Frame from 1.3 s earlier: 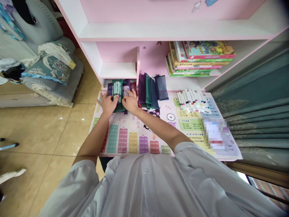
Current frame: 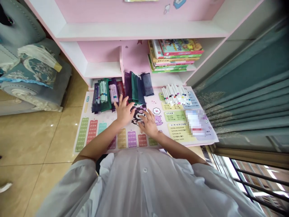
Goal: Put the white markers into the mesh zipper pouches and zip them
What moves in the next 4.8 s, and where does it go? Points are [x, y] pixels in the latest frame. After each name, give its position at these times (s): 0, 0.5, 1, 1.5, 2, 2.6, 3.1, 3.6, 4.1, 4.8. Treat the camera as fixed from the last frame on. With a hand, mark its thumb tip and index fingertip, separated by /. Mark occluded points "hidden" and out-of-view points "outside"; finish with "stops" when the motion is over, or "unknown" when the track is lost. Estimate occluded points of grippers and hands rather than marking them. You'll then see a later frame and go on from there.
navy mesh zipper pouch: [140, 89] [141, 88] [141, 89] [139, 116] [134, 120] [140, 121] [132, 120] [132, 120] [131, 122] [130, 121]
left hand: [134, 109]/[135, 105] [143, 105]/[145, 102] [138, 98]/[138, 96] [121, 120]/[123, 121] [116, 124]/[115, 126] [136, 124]/[135, 121] [153, 121]/[154, 121] [154, 120]/[153, 122] [151, 120]/[150, 122] [147, 120]/[146, 123]
right hand: [139, 122]/[139, 118] [143, 122]/[143, 119] [146, 119]/[146, 116] [150, 115]/[156, 104] [154, 119]/[152, 117] [153, 121]/[152, 120] [154, 121]/[152, 119] [153, 122]/[152, 121] stops

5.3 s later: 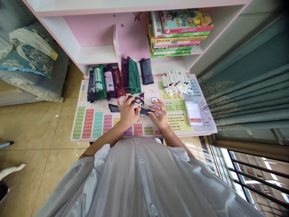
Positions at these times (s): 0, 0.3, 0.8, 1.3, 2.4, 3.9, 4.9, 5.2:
left hand: [138, 109]/[138, 112] [136, 109]/[136, 112] [133, 109]/[132, 112] [130, 108]/[129, 111] [123, 108]/[123, 112] [113, 107]/[113, 110] [114, 108]/[113, 110] [125, 109]/[125, 110]
right hand: [149, 112]/[149, 111] [149, 112]/[149, 111] [149, 112]/[149, 110] [150, 112]/[151, 110] [152, 111]/[153, 109] [153, 110]/[154, 109] [154, 109]/[153, 108] [153, 107]/[152, 106]

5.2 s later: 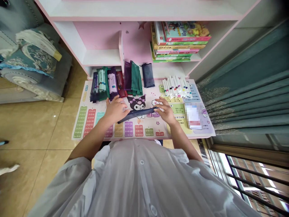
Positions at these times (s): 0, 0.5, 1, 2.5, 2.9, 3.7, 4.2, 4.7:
left hand: [127, 110]/[127, 111] [133, 112]/[133, 116] [136, 114]/[137, 118] [135, 113]/[134, 117] stops
right hand: [154, 109]/[153, 108] [151, 102]/[152, 102] [142, 115]/[143, 117] [165, 90]/[167, 90] [163, 90]/[164, 92] [138, 115]/[140, 117] [142, 106]/[143, 109] [165, 96]/[168, 95]

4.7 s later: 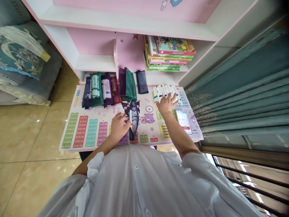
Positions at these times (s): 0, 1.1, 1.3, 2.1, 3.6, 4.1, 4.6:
white marker with teal band: hidden hidden hidden hidden [137, 109] [131, 113] [131, 113]
right hand: [158, 102]/[161, 102] [137, 123]/[139, 127] [134, 124]/[136, 128] [134, 120]/[135, 120] [142, 119]/[143, 122] [133, 122]/[134, 123] [133, 119]/[135, 119]

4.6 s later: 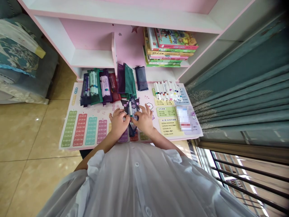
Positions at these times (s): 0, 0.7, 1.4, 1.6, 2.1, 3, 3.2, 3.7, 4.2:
white marker with green band: hidden hidden [143, 102] [135, 108] [131, 110] [132, 111] [132, 111] [132, 111] hidden
white marker with green band: hidden hidden hidden hidden hidden [155, 89] [155, 89] [154, 92] [136, 109]
right hand: [133, 116]/[135, 116] [158, 95]/[160, 96] [145, 108]/[146, 112] [138, 116]/[139, 119] [132, 118]/[134, 120] [155, 97]/[156, 97] [156, 97]/[157, 96] [153, 99]/[154, 99] [139, 118]/[140, 121]

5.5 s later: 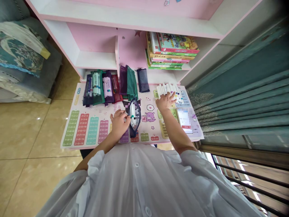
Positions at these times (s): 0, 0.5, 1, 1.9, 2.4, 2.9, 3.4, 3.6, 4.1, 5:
white marker: [158, 92] [157, 94] [137, 112] [135, 113] [135, 113] [135, 113] hidden hidden hidden hidden
white marker with dark band: hidden hidden hidden hidden hidden hidden [150, 102] [139, 108] [135, 112] [135, 113]
right hand: [159, 100]/[160, 98] [156, 102]/[157, 102] [139, 119]/[141, 123] [136, 113]/[138, 113] [161, 100]/[163, 99] [160, 99]/[163, 100] [152, 107]/[152, 110] [142, 117]/[143, 120] [134, 119]/[136, 122] [156, 100]/[156, 99]

